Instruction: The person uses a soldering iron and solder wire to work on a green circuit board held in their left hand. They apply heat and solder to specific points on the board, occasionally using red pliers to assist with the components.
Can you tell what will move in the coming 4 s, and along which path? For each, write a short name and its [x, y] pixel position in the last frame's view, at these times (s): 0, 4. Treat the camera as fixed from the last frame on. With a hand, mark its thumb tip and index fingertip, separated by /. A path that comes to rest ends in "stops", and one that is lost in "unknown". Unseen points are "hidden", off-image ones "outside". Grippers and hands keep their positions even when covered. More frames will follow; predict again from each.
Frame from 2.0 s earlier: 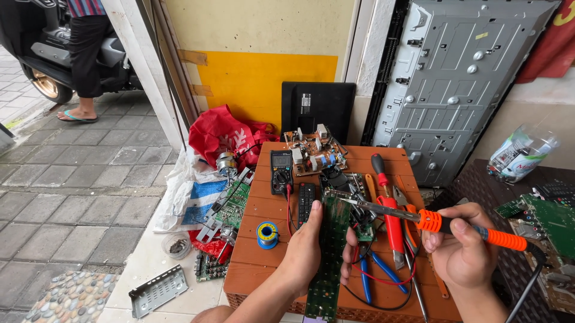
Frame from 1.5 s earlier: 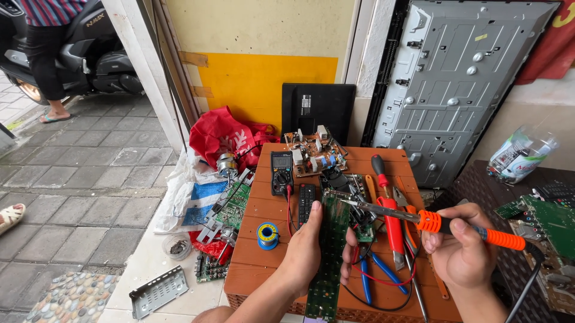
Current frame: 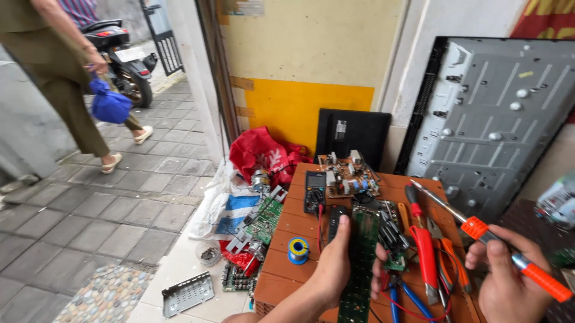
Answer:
long green circuit board: [360, 265] [357, 234]
orange-handled soldering iron: [481, 232] [186, 314]
left hand: [342, 212]/[384, 256] outside
right hand: [497, 241]/[497, 229] outside

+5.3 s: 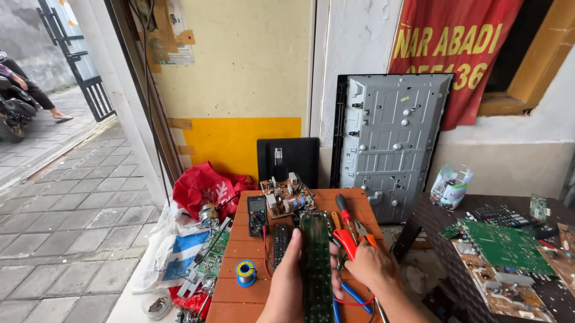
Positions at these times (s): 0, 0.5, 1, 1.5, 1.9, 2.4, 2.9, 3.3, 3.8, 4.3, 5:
long green circuit board: [316, 267] [325, 261] [337, 283] [329, 273] [311, 264] [314, 272] [309, 265] [308, 265] [304, 274] [301, 269] [296, 263]
red utility knife: [349, 246] [474, 194] [397, 255] [398, 231] [369, 217] [377, 225] [373, 228] [372, 229] [375, 236] [375, 236] [368, 236]
left hand: [298, 230]/[339, 251] [295, 228]/[342, 249] [303, 246]/[350, 274] [298, 230]/[340, 251] [284, 219]/[322, 239] [293, 223]/[328, 244] [291, 221]/[326, 244] [289, 221]/[327, 245] [288, 225]/[326, 247] [288, 223]/[325, 244] [286, 217]/[322, 242]
right hand: [349, 262]/[360, 254] [475, 185]/[447, 183] [381, 249]/[361, 229] [353, 225]/[337, 222] [327, 206]/[310, 205] [342, 215]/[327, 213] [338, 219]/[321, 218] [337, 217]/[321, 217] [336, 222]/[321, 213] [336, 220]/[320, 215] [330, 216]/[317, 209]

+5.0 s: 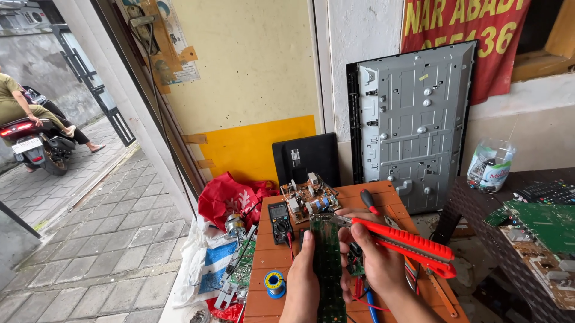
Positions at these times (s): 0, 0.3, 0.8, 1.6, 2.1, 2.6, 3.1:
red utility knife: [402, 242] [395, 251] [393, 256] [391, 259] [389, 258] [390, 254] [394, 252]
left hand: [307, 230]/[350, 253] [310, 231]/[346, 261] [308, 233]/[351, 258] [310, 232]/[346, 267] [306, 237]/[322, 244] [307, 238]/[326, 252] [307, 236]/[331, 252]
right hand: [356, 225]/[340, 217] [350, 229]/[338, 223] [347, 234]/[336, 224] [344, 238]/[336, 224] [339, 236]/[333, 226] [343, 236]/[334, 228] [346, 234]/[337, 238]

